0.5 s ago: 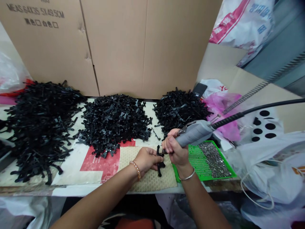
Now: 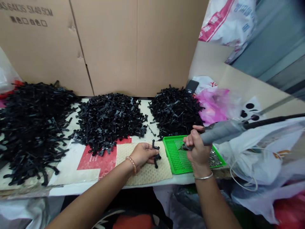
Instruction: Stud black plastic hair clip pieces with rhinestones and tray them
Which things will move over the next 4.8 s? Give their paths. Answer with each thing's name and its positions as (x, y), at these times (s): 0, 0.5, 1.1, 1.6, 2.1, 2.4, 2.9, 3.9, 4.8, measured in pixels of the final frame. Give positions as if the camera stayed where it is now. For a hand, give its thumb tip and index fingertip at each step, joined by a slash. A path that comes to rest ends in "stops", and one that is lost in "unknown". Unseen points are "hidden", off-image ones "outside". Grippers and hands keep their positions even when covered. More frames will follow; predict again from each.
grey corded electric screwdriver: (218, 133) (211, 139) (211, 138) (210, 138) (228, 140) (196, 134) (194, 135) (189, 137) (214, 139)
right hand: (191, 131)/(194, 129) (190, 136)/(192, 135) (189, 136)/(191, 134) (188, 137)/(190, 135) (195, 137)/(194, 131) (172, 136)/(172, 132) (171, 136)/(172, 133) (166, 139)/(167, 138) (192, 136)/(194, 134)

